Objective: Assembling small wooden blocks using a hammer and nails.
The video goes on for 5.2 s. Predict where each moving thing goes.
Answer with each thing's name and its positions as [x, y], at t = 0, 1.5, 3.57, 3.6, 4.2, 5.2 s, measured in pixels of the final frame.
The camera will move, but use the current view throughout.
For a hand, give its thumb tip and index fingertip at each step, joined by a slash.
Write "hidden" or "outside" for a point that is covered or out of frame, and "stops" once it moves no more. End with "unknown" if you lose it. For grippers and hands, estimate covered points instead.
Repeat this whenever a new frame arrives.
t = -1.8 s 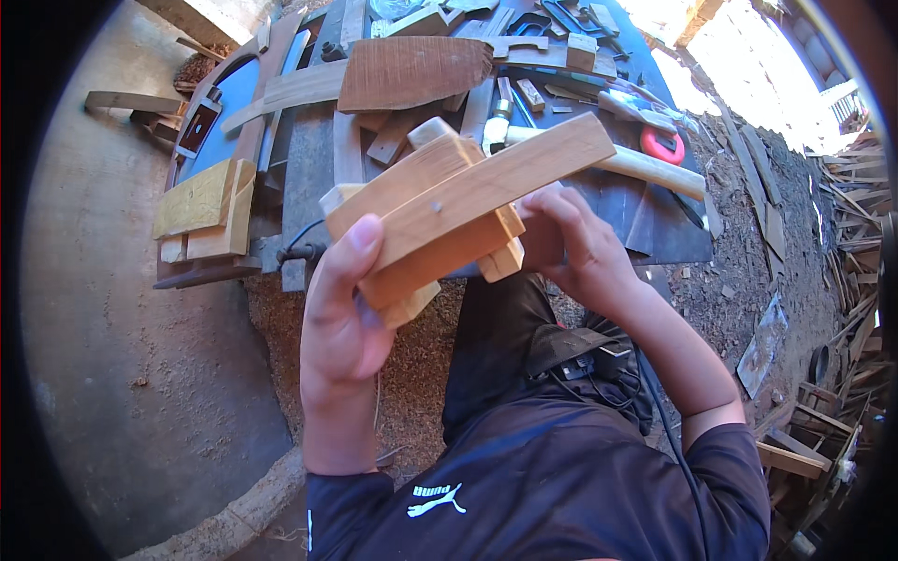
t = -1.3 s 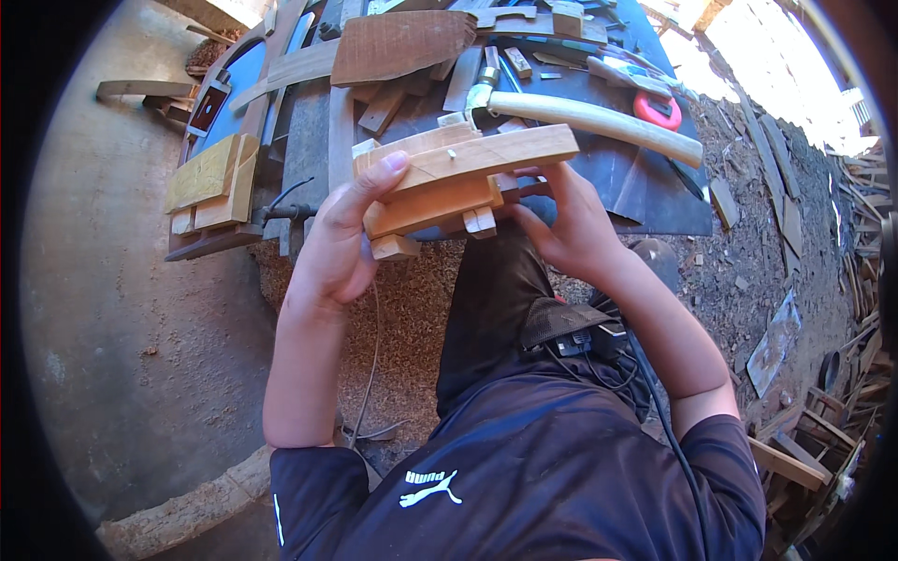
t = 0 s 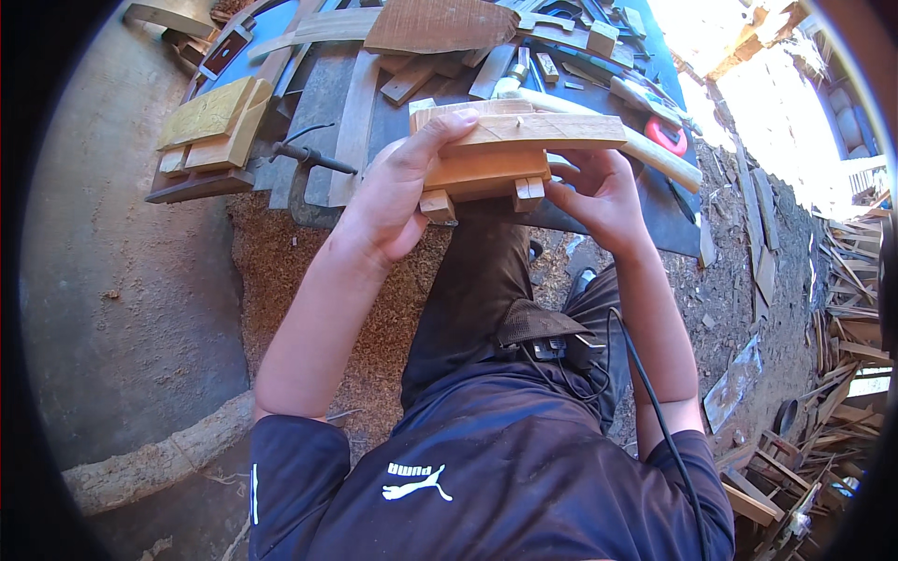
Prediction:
wooden block assembly with legs: [491, 151] [476, 150] [516, 150] [520, 149] [515, 139] [510, 151]
claw hammer with wooden handle: [589, 118] [589, 118] [580, 105] [582, 100] [649, 109] [608, 148]
left hand: [467, 115]/[480, 125] [474, 212]/[453, 107] [505, 168]/[512, 126] [505, 168]/[512, 127] [494, 150]/[491, 108] [493, 134]/[487, 95]
right hand: [540, 189]/[544, 130] [534, 173]/[507, 130] [633, 152]/[628, 119] [638, 149]/[634, 117] [669, 182]/[669, 70] [644, 202]/[611, 92]

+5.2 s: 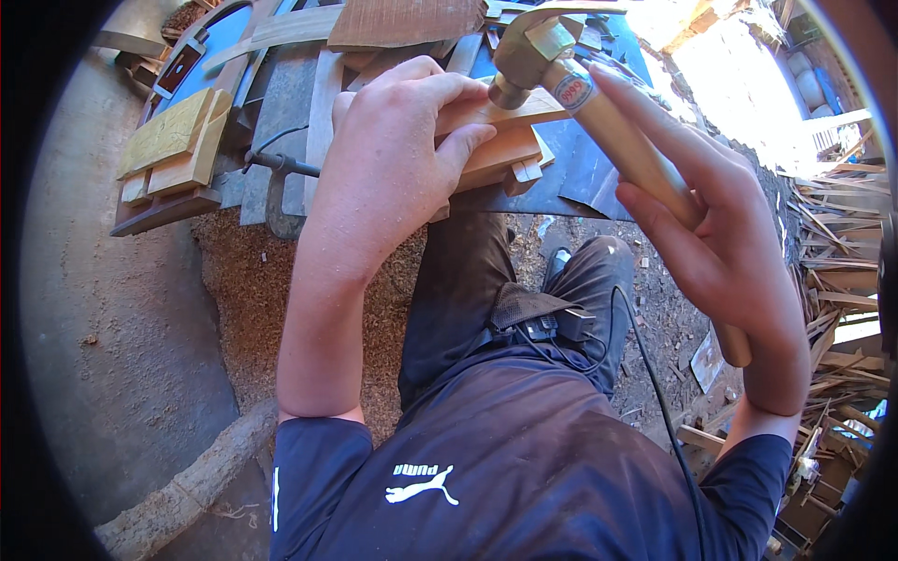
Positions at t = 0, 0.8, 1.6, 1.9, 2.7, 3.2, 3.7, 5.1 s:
wooden block assembly with legs: [498, 143] [502, 140] [493, 143] [493, 140] [499, 139] [505, 137] [512, 139] [402, 139]
claw hammer with wooden handle: [617, 140] [703, 197] [640, 152] [633, 141] [721, 145] [626, 161] [668, 140] [593, 158]
left hand: [480, 127]/[470, 87] [470, 143]/[471, 107] [464, 140]/[463, 97] [475, 133]/[469, 94] [483, 131]/[469, 87] [484, 135]/[468, 89] [488, 134]/[477, 88] [342, 126]/[348, 71]
right hand: [642, 189]/[609, 83] [696, 247]/[709, 158] [660, 224]/[651, 105] [653, 194]/[649, 88] [722, 206]/[719, 120] [651, 214]/[636, 104] [663, 208]/[678, 105] [584, 177]/[575, 129]

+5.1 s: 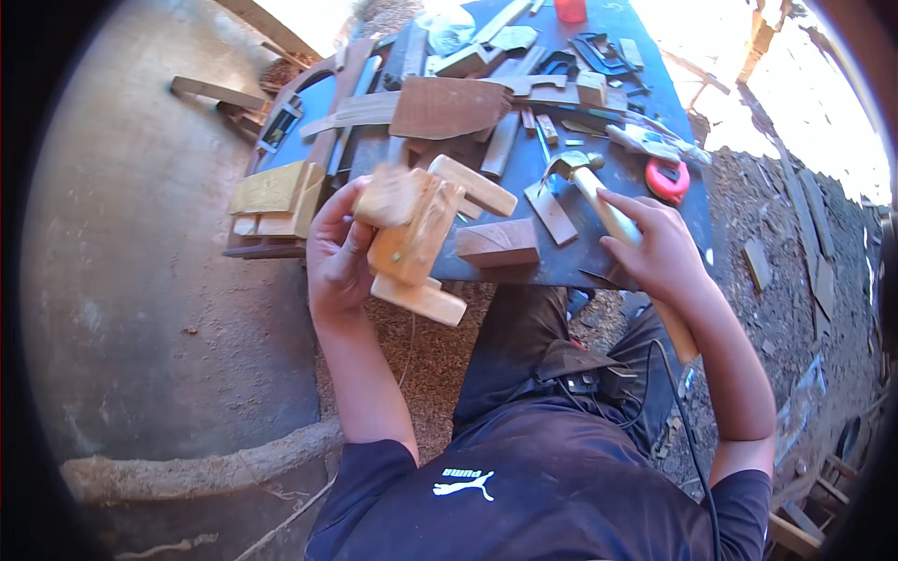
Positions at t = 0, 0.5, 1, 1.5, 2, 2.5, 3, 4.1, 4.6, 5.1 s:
wooden block assembly with legs: [421, 231] [463, 259] [607, 197] [635, 223] [621, 229] [620, 236] [629, 231] [621, 318] [652, 341] [655, 338]
claw hammer with wooden handle: [617, 224] [613, 186] stops
left hand: [374, 228]/[382, 181] [406, 250]/[423, 210] [557, 204]/[555, 149] [615, 241]/[606, 188] [599, 240]/[596, 193] [592, 246]/[593, 195] [608, 250]/[606, 200] [601, 368]/[586, 288] [621, 379]/[624, 299] [625, 372]/[631, 300]
right hand: [613, 242]/[603, 195] [593, 243]/[578, 166] [687, 361]/[672, 141] [633, 251]/[668, 158] [623, 249]/[648, 162] [638, 251]/[635, 182] [629, 264]/[659, 167] [627, 325]/[631, 279] [659, 340]/[668, 299] [672, 339]/[682, 293]

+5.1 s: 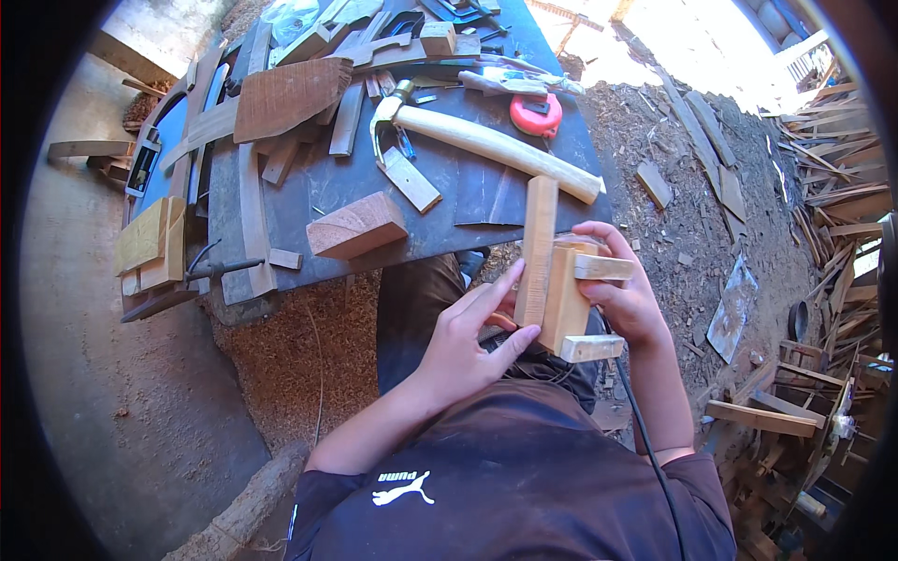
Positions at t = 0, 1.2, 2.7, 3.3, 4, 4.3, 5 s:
wooden block assembly with legs: [558, 288] [503, 212] [408, 203] [421, 196] stops
pale rectangular wooden block: [302, 43] [302, 43] [302, 43] [302, 43] [302, 43] [302, 43] [358, 15]
left hand: [534, 333]/[519, 256] [537, 279]/[447, 192] [341, 263]/[343, 256] [317, 136]/[297, 78] [338, 88]/[320, 73] [312, 54]/[292, 35] [318, 37]/[309, 38]
right hand: [577, 285]/[577, 234] [533, 276]/[544, 205] [446, 229]/[397, 158] [522, 216]/[522, 202] [507, 228]/[511, 227] stops

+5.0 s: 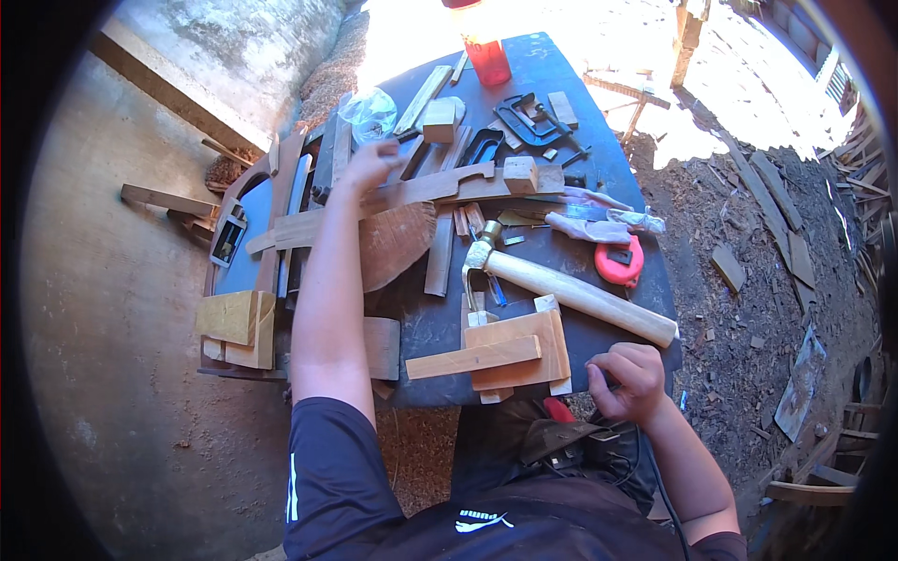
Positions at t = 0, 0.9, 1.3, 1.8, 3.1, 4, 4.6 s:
notched wooden slat: [342, 147] [372, 130] [368, 99] [396, 161] hidden [396, 156] [396, 156]
left hand: [402, 143]/[393, 138] [381, 116]/[362, 102] [360, 78]/[343, 70] [383, 91]/[390, 94] [512, 152]/[504, 101] [486, 238]/[485, 198] [460, 253]/[444, 234]
right hand: [592, 369]/[596, 369] [594, 363]/[599, 366] [593, 361]/[597, 364] [590, 363]/[596, 365] [589, 377]/[597, 377] [604, 351]/[598, 357] [612, 340]/[609, 350]

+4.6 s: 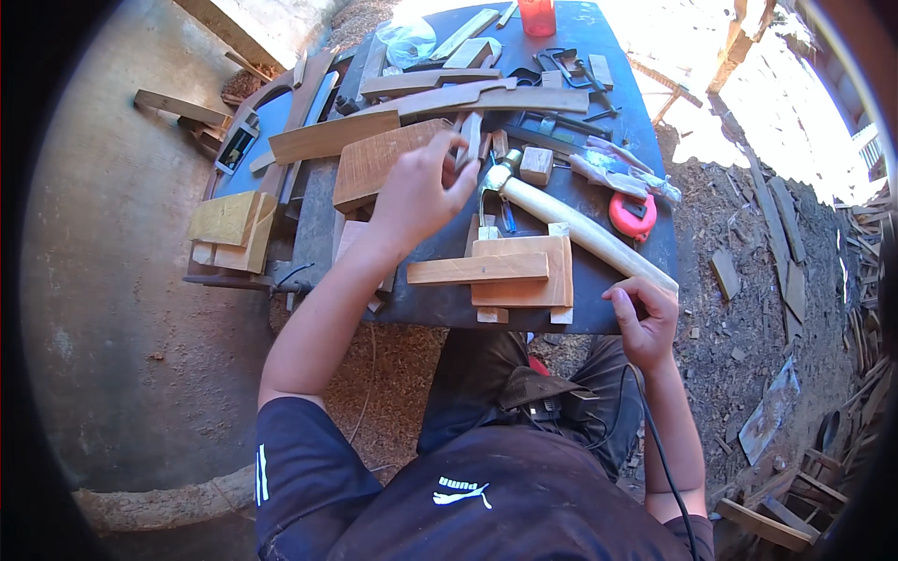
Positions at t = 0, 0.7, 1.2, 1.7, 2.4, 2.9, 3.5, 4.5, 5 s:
wooden block assembly with legs: [516, 271] [516, 271] [516, 271] [516, 271] [516, 271] [516, 265] [516, 238] [514, 251] [513, 257]
small flat wooden piece: [500, 143] [504, 141] [493, 243] [566, 332] [580, 252] [598, 250] [580, 240] [585, 232] [585, 231]
left hand: [477, 176]/[464, 155] [480, 161]/[499, 136] [493, 258]/[481, 207] [561, 369]/[560, 314] [495, 316]/[496, 310] [482, 296]/[463, 266] [494, 289]/[476, 243] [493, 291]/[472, 255] [493, 316]/[481, 297]
right hand: [615, 291]/[609, 301] [618, 286]/[613, 294] [617, 291]/[611, 296] [578, 355]/[580, 308] [579, 275]/[580, 229] [601, 266]/[608, 235] [578, 261]/[575, 236] [579, 248]/[583, 206] [579, 251]/[581, 211]

